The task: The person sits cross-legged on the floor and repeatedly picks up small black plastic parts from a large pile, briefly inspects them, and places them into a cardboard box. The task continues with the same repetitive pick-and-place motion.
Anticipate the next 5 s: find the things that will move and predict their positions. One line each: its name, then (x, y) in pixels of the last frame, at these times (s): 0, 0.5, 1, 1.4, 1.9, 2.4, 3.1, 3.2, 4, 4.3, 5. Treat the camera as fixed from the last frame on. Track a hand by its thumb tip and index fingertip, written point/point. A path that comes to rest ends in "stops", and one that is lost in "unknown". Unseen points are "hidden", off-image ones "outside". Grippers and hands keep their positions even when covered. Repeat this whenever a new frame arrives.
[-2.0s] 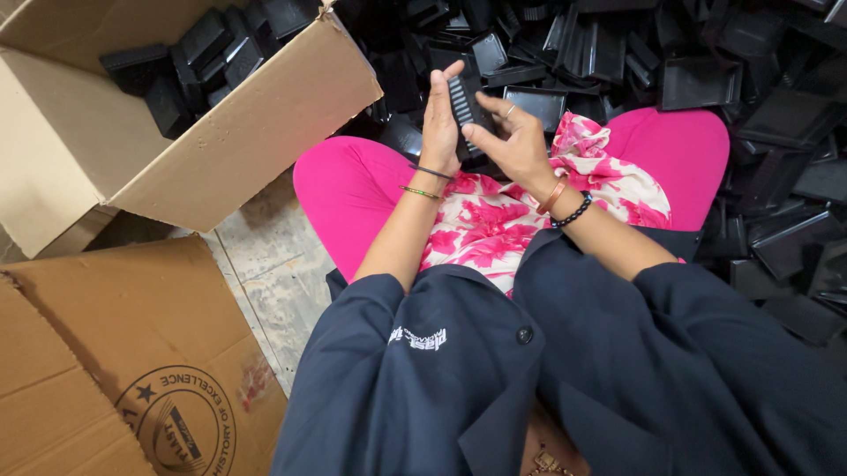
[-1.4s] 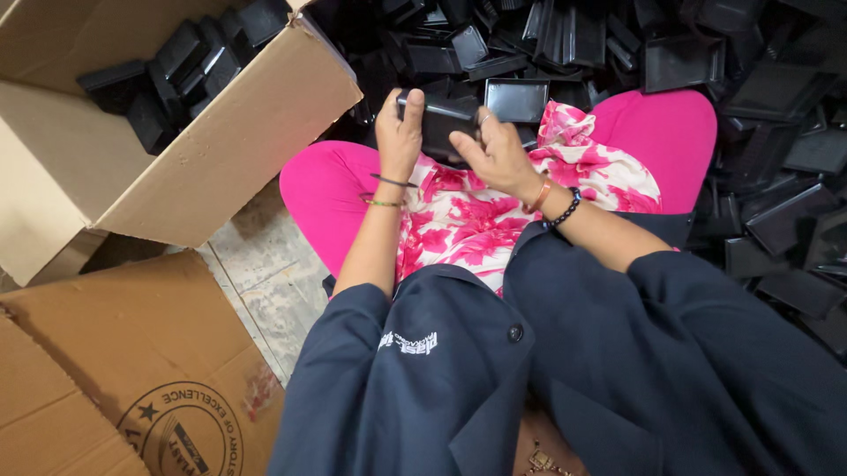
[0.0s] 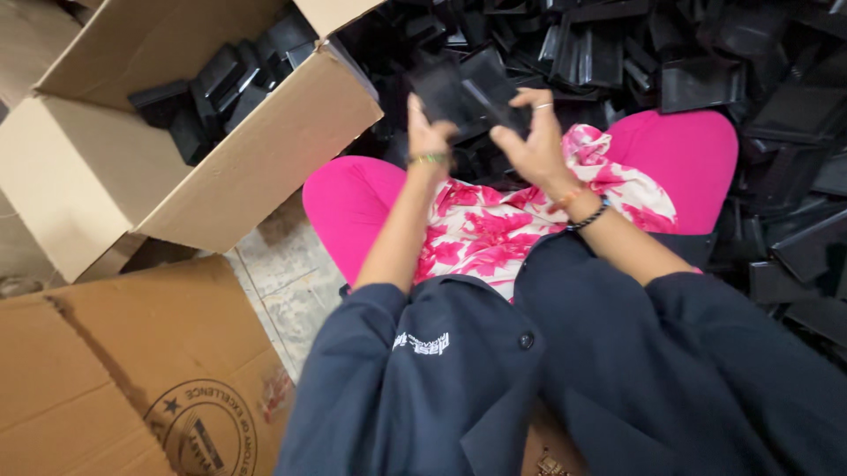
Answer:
black plastic case: (441, 95) (453, 131) (457, 133) (459, 133) (425, 131) (343, 123) (202, 110) stops
black plastic case half: (495, 90) (468, 133) hidden hidden hidden hidden hidden hidden hidden hidden hidden
black plastic case: hidden hidden hidden hidden hidden hidden (463, 64) (447, 98) (468, 124) (458, 155) (309, 97)
black plastic case half: hidden hidden hidden hidden hidden hidden (594, 63) (593, 74) (480, 128) hidden hidden
left hand: (452, 120)/(425, 74) (399, 112)/(436, 88) (411, 121)/(437, 91) (473, 139)/(440, 100) (429, 132)/(404, 88) (477, 66)/(464, 43) (479, 91)/(466, 54) (453, 126)/(443, 66) (439, 102)/(463, 90) (443, 113)/(445, 110) (247, 111)/(272, 104)
right hand: (499, 134)/(518, 107) (462, 171)/(468, 124) (465, 185)/(468, 132) (467, 191)/(473, 140) (454, 173)/(456, 131) (619, 28)/outside (580, 100)/(622, 42) (575, 106)/(611, 52) (470, 153)/(474, 110) (474, 169)/(464, 145) (506, 100)/(525, 68)

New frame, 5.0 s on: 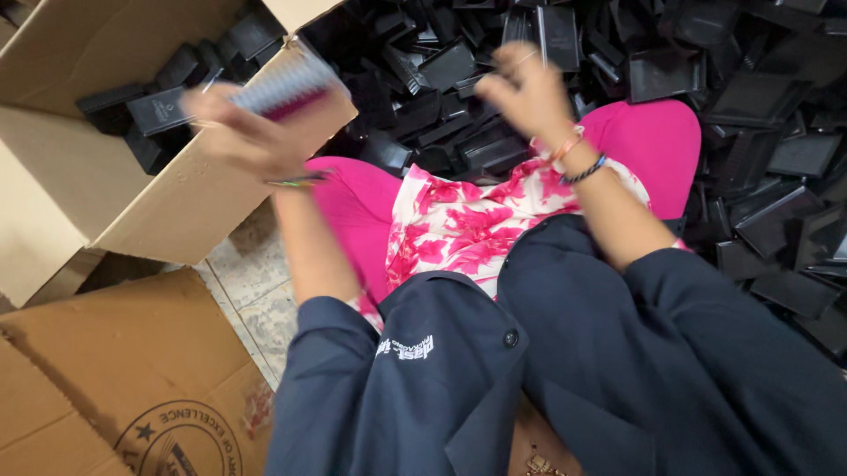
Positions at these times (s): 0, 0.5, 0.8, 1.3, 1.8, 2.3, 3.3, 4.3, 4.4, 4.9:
black plastic case: hidden hidden (403, 45) (442, 108) (442, 115) (438, 112) (148, 96) stops
black plastic case half: hidden (554, 38) (557, 44) (455, 113) hidden hidden hidden hidden hidden hidden
black plastic case: hidden hidden hidden hidden hidden hidden hidden (449, 2) (421, 69) (453, 79)
black plastic case half: hidden hidden hidden hidden hidden hidden hidden (545, 58) (542, 57) (464, 79)
left hand: (215, 105)/(242, 99) (422, 46)/(386, 25) (415, 40)/(390, 18) (398, 80)/(429, 59) (391, 84)/(433, 68) (443, 102)/(425, 70) (486, 16)/outside (471, 25)/outside (404, 40)/(415, 28) (427, 62)/(433, 42)
right hand: (482, 91)/(499, 59) (536, 62)/(573, 33) (543, 67)/(578, 40) (444, 135)/(452, 94) (447, 140)/(453, 100) (449, 148)/(452, 97) unknown

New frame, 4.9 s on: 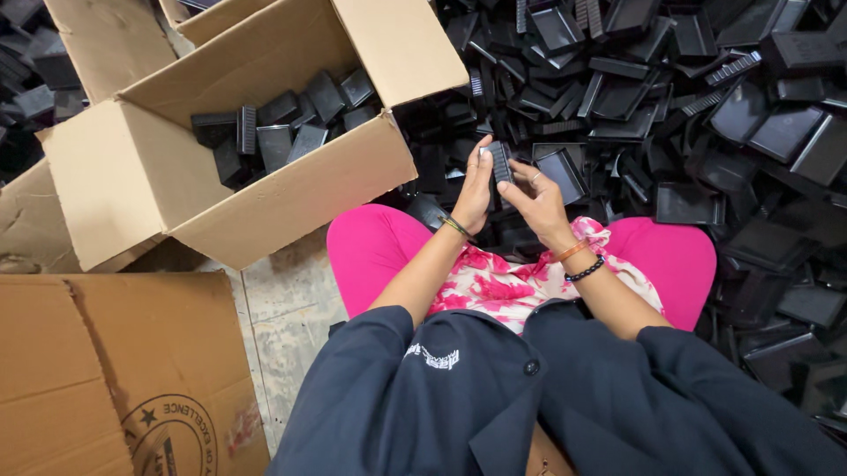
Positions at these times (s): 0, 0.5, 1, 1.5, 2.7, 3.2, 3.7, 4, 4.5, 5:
black plastic case: (499, 169) (488, 207) (464, 214) hidden (275, 148) stops
black plastic case: hidden hidden hidden hidden hidden (522, 153) (518, 157) (505, 175) (503, 183) (502, 193)
black plastic case half: hidden hidden hidden hidden (581, 190) (547, 179) hidden hidden hidden hidden
left hand: (482, 154)/(490, 138) (488, 182)/(480, 175) (470, 200)/(444, 192) (449, 170)/(436, 150) (556, 112)/(555, 111) (499, 146)/(507, 145) (525, 175)/(497, 133) (493, 170)/(494, 145) (492, 197)/(489, 169) (489, 204)/(489, 175)
right hand: (500, 188)/(505, 163) (492, 222)/(498, 196) (474, 227)/(479, 210) (550, 106)/(545, 100) (563, 201)/(595, 182) (547, 167)/(556, 151) (509, 192)/(532, 162) (509, 197)/(523, 167) (517, 204)/(528, 177) (506, 217)/(515, 187)

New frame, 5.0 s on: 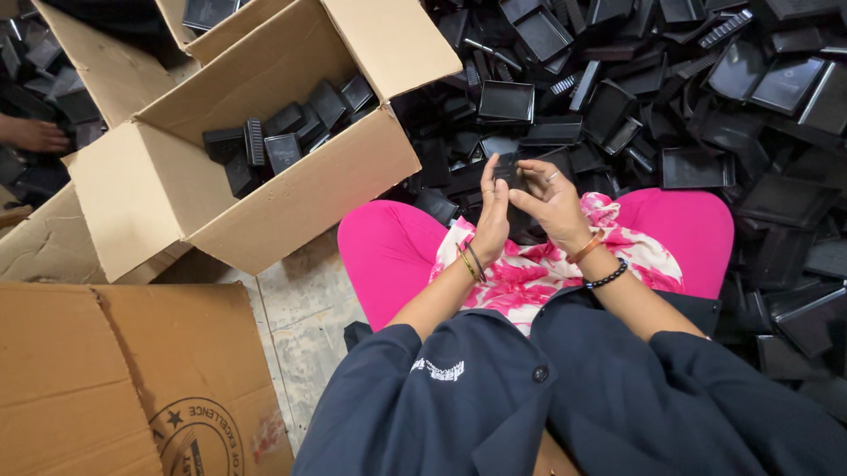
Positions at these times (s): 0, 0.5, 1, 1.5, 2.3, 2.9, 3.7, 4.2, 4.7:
black plastic case: (510, 178) (488, 193) (378, 153) (309, 133) stops
black plastic case: (507, 102) (507, 102) (507, 102) (507, 102) (523, 98) (501, 183) (488, 186) (473, 208) hidden
black plastic case half: hidden hidden hidden hidden (575, 171) (512, 187) hidden hidden hidden
left hand: (497, 182)/(494, 156) (484, 180)/(478, 168) (377, 152)/(348, 136) (492, 130)/(490, 113) (526, 113)/(517, 98) (484, 157)/(491, 144) (479, 169)/(484, 150) (479, 196)/(462, 191) (354, 90)/(314, 68)
right hand: (515, 195)/(522, 165) (504, 200)/(506, 173) (494, 201)/(497, 182) (536, 139)/(541, 128) (561, 190)/(589, 162) (503, 198)/(514, 171) (491, 212)/(498, 178) (483, 220)/(483, 206) unknown

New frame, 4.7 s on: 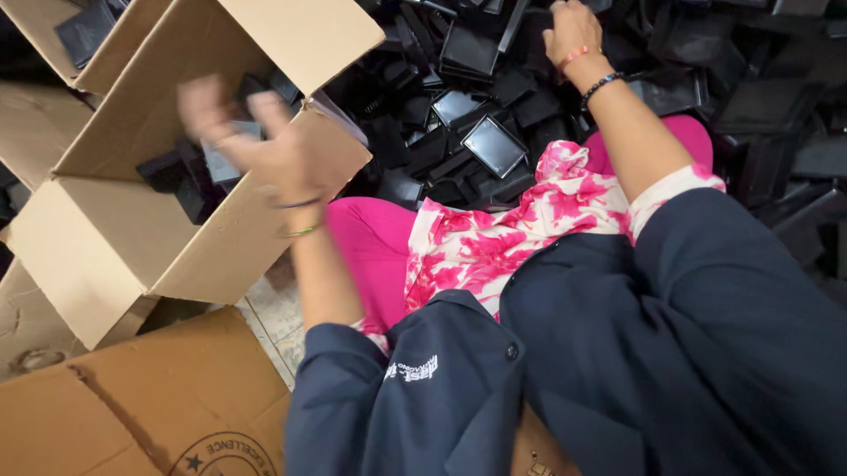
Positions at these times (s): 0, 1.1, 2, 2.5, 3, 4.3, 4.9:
black plastic case: hidden (442, 127) (431, 151) (227, 124) (258, 138) stops
left hand: (269, 94)/(214, 82) (449, 152)/(430, 110) (420, 144)/(408, 116) (254, 119)/(190, 101) (447, 89)/(425, 75) (381, 122)/(422, 107) (393, 122)/(431, 114)

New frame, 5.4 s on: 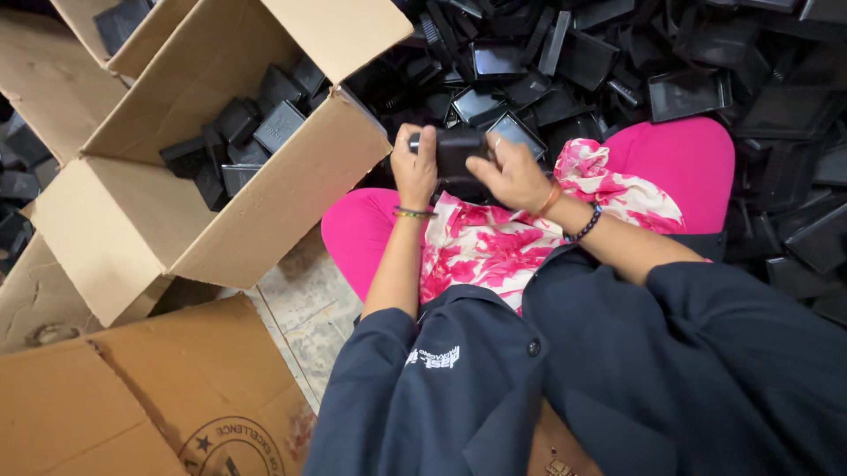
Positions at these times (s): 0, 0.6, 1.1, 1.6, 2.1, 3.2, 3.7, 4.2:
black plastic case: (453, 153) (343, 131) (234, 108) (234, 108) (234, 108) (234, 108) hidden hidden
black plastic case: hidden hidden (494, 52) (482, 58) (469, 123) (459, 166) (251, 98) hidden
black plastic case half: hidden hidden (553, 99) (553, 109) (517, 92) (468, 159) hidden hidden
left hand: (433, 126)/(429, 137) (369, 113)/(348, 99) (471, 78)/(458, 56) (488, 84)/(456, 42) (452, 121)/(449, 96) (442, 131)/(424, 140) (222, 97)/(189, 124) (471, 53)/(440, 48)
right hand: (469, 166)/(472, 150) (485, 84)/(491, 50) (559, 81)/(569, 55) (542, 137)/(575, 96) (524, 119)/(527, 80) (468, 175)/(461, 158) (461, 79)/(468, 50) (497, 51)/(505, 34)

